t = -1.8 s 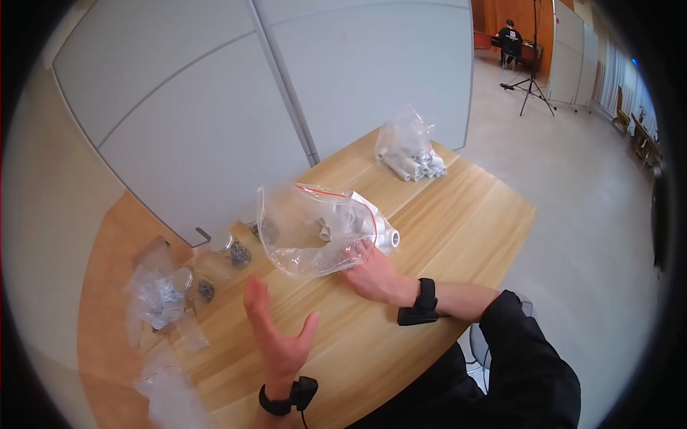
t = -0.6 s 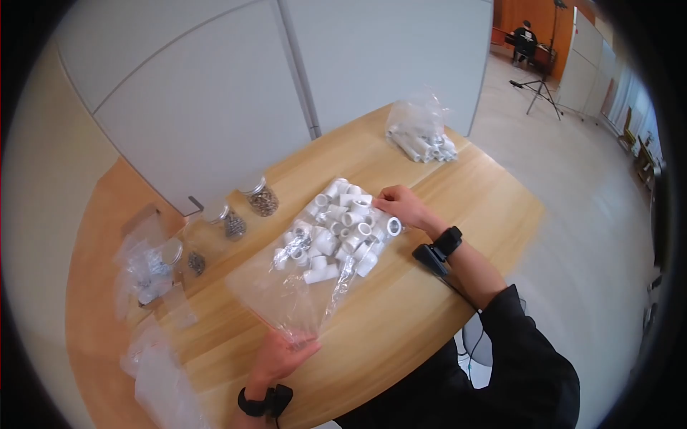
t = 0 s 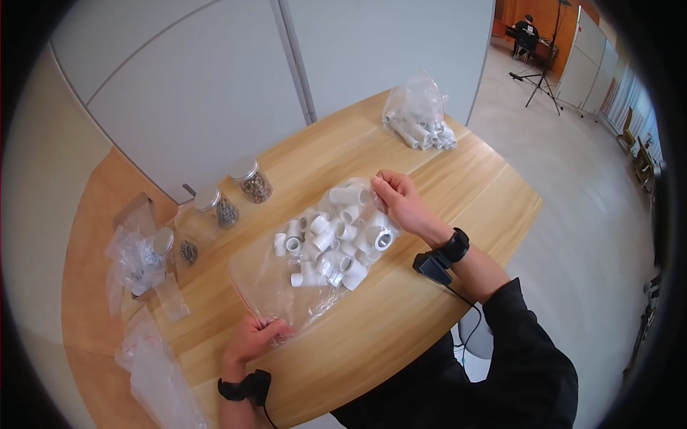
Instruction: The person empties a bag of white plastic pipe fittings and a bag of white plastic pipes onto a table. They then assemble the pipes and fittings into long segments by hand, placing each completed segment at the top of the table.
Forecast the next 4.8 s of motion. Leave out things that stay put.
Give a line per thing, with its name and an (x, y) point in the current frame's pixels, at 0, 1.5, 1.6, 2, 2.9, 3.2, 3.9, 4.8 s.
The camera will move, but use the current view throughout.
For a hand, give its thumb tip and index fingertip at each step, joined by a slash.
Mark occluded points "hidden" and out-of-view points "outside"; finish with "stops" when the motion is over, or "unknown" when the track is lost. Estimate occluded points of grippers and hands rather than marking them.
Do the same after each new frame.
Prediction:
clear zip bag with red seal: (316, 257) (334, 267) (333, 268) (324, 273) (322, 274) (336, 262) (327, 268) (292, 285)
bunch of white pipe fittings: (335, 238) (351, 253) (349, 254) (336, 263) (328, 266) (345, 252) (330, 276) (294, 305)
left hand: (281, 324)/(289, 331) (283, 320)/(275, 315) (283, 320)/(275, 314) (285, 321)/(275, 309) (295, 327)/(261, 292) (294, 325)/(246, 290) (325, 340)/(284, 292) (323, 337)/(266, 290)
right hand: (371, 179)/(377, 198) (391, 194)/(397, 199) (390, 185)/(398, 192) (363, 163)/(371, 173) (379, 159)/(385, 175) (395, 186)/(402, 197) (381, 208)/(390, 219) (305, 213)/(322, 233)

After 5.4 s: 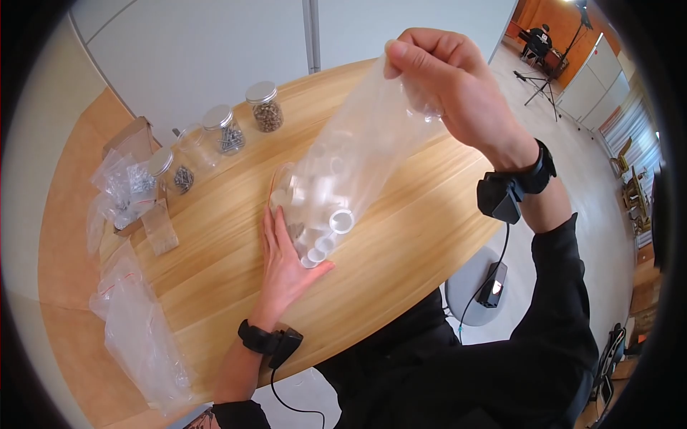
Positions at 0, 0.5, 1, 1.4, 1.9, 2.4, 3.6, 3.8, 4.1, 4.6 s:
clear zip bag with red seal: (352, 156) (369, 151) (390, 166) (397, 173) (392, 179) (395, 171) (360, 183) (369, 164) (372, 148) (397, 128)
bunch of white pipe fittings: (315, 211) (320, 202) (331, 202) (337, 201) (326, 199) (325, 200) (319, 211) (322, 214) (319, 209) (328, 201)
right hand: (390, 48)/(389, 82) (440, 43)/(434, 71) (475, 89)/(469, 107) (470, 109)/(467, 127) (471, 140)/(460, 145) (441, 124)/(437, 120) (405, 175)/(390, 163) (405, 149)/(390, 141) (410, 129)/(395, 121) (428, 104)/(417, 100)

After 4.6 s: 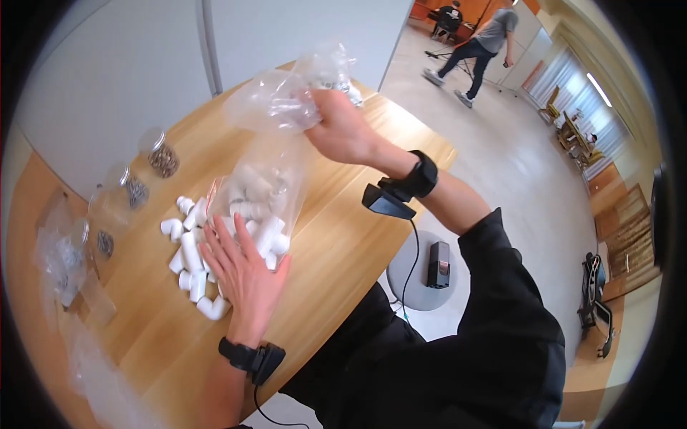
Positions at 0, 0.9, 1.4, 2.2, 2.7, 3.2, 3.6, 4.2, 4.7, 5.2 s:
clear zip bag with red seal: (268, 150) (265, 142) (284, 129) (244, 153) (290, 138) (294, 131) (312, 123) (358, 94) (215, 76) (110, 320)
left hand: (283, 258)/(236, 215) (283, 266)/(233, 219) (284, 264)/(235, 218) (282, 258)/(240, 222) (282, 260)/(250, 221) (282, 260)/(249, 224) (285, 263)/(251, 225) (291, 267)/(258, 229) (258, 254)/(230, 224) (74, 301)/(81, 285)
right hand: (296, 114)/(286, 112) (282, 101)/(268, 94) (308, 94)/(291, 87) (299, 71)/(294, 67) (335, 64)/(328, 64) (343, 51)/(334, 49) (362, 48)/(356, 47) (396, 39)/(396, 37) (364, 33)/(343, 27) (264, 267)/(250, 251)

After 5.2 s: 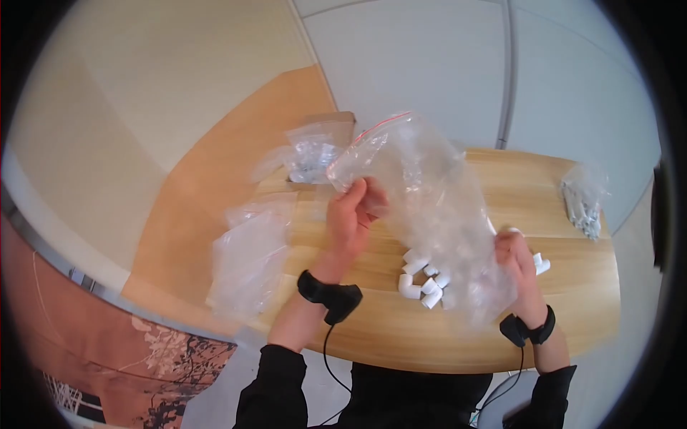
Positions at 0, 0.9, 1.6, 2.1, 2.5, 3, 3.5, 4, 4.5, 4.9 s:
clear zip bag with red seal: (429, 209) (250, 253) (234, 251) (251, 258) (243, 258) (268, 245) (257, 253) stops
clear bag of short white pipes: (583, 201) (583, 201) (583, 201) (583, 201) (583, 201) (583, 201) (586, 203) (582, 209) (583, 217) (568, 209)
left hand: (357, 182)/(370, 181) (222, 208)/(225, 209) (201, 200)/(207, 195) (224, 218)/(208, 219) (274, 227)/(262, 214) (267, 204)/(255, 190) (448, 250)/(450, 229) (519, 265)/(528, 245) (571, 232)/(561, 220) (571, 237)/(567, 226)
right hand: (484, 272)/(492, 254) (472, 303)/(471, 293) (483, 289)/(484, 278) (484, 284)/(484, 274) (493, 277)/(495, 269) (550, 246)/(551, 239) (598, 216)/(611, 210) (548, 231)/(546, 223) (565, 240)/(560, 235) (603, 231)/(607, 226)

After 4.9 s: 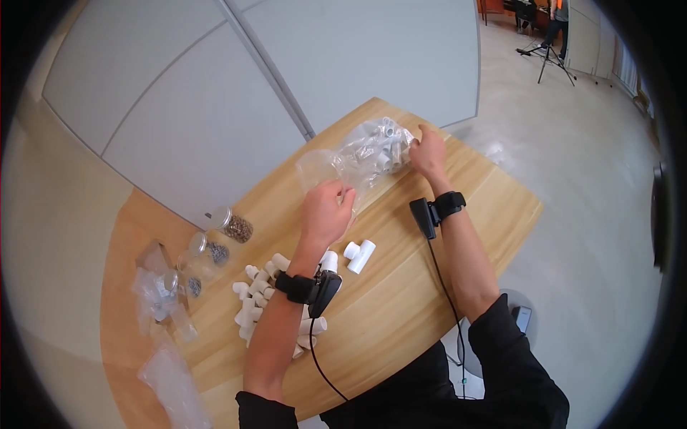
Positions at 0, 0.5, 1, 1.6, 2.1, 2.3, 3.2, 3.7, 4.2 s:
bunch of white pipe fittings: (288, 298) (288, 298) (288, 298) (288, 298) (284, 302) (282, 305) (272, 305) (267, 302) (261, 302)
clear bag of short white pipes: (363, 159) (352, 178) (350, 175) (351, 174) (356, 173) (361, 169) (384, 176) (392, 181) (393, 179)
left hand: (354, 195)/(345, 188) (302, 224)/(306, 232) (350, 248)/(337, 254) (358, 253)/(338, 248) (352, 273)/(335, 261) (347, 279)/(331, 265) (325, 281)/(315, 269) (309, 276)/(299, 260) (298, 377)/(290, 333)
right hand: (415, 139)/(418, 128) (417, 144)/(422, 154) (416, 158)/(420, 161) (420, 159)/(425, 163) (425, 164)/(430, 169) (434, 169)/(440, 173) (460, 181)/(469, 187) (463, 168)/(474, 182) (454, 150)/(469, 165)

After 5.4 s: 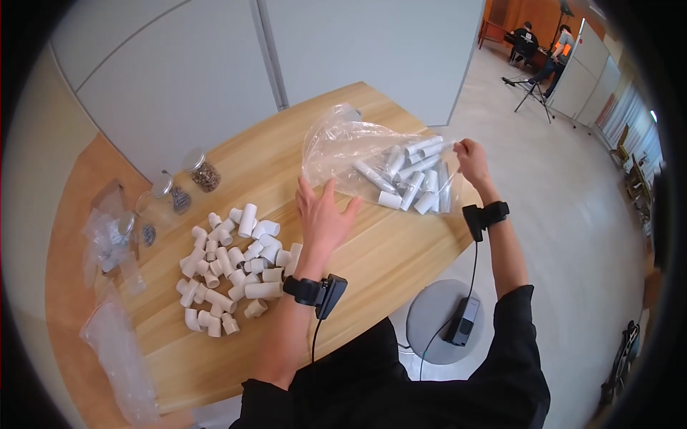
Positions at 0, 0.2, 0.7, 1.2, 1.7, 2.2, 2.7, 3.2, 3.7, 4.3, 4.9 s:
clear bag of short white pipes: (386, 166) (394, 167) (390, 176) (370, 187) (357, 192) (370, 188) (371, 204) (366, 201) (341, 194) (319, 188) (329, 189)
left hand: (356, 201)/(328, 177) (363, 205)/(337, 187) (420, 257)/(397, 232) (411, 236)/(427, 247) (409, 229)/(413, 254) (404, 226)/(372, 207) (402, 242)/(357, 189) (394, 231)/(334, 183) (392, 229)/(321, 185) (390, 232)/(312, 195) (377, 219)/(291, 190)
right hand: (455, 144)/(455, 153) (461, 137)/(461, 145) (451, 137)/(450, 147) (430, 181)/(431, 191) (407, 255)/(402, 231) (431, 191)/(422, 188) (426, 210)/(414, 208) (400, 172)/(388, 168) (364, 172)/(353, 168) (341, 154)/(331, 154) (362, 168)/(350, 165)

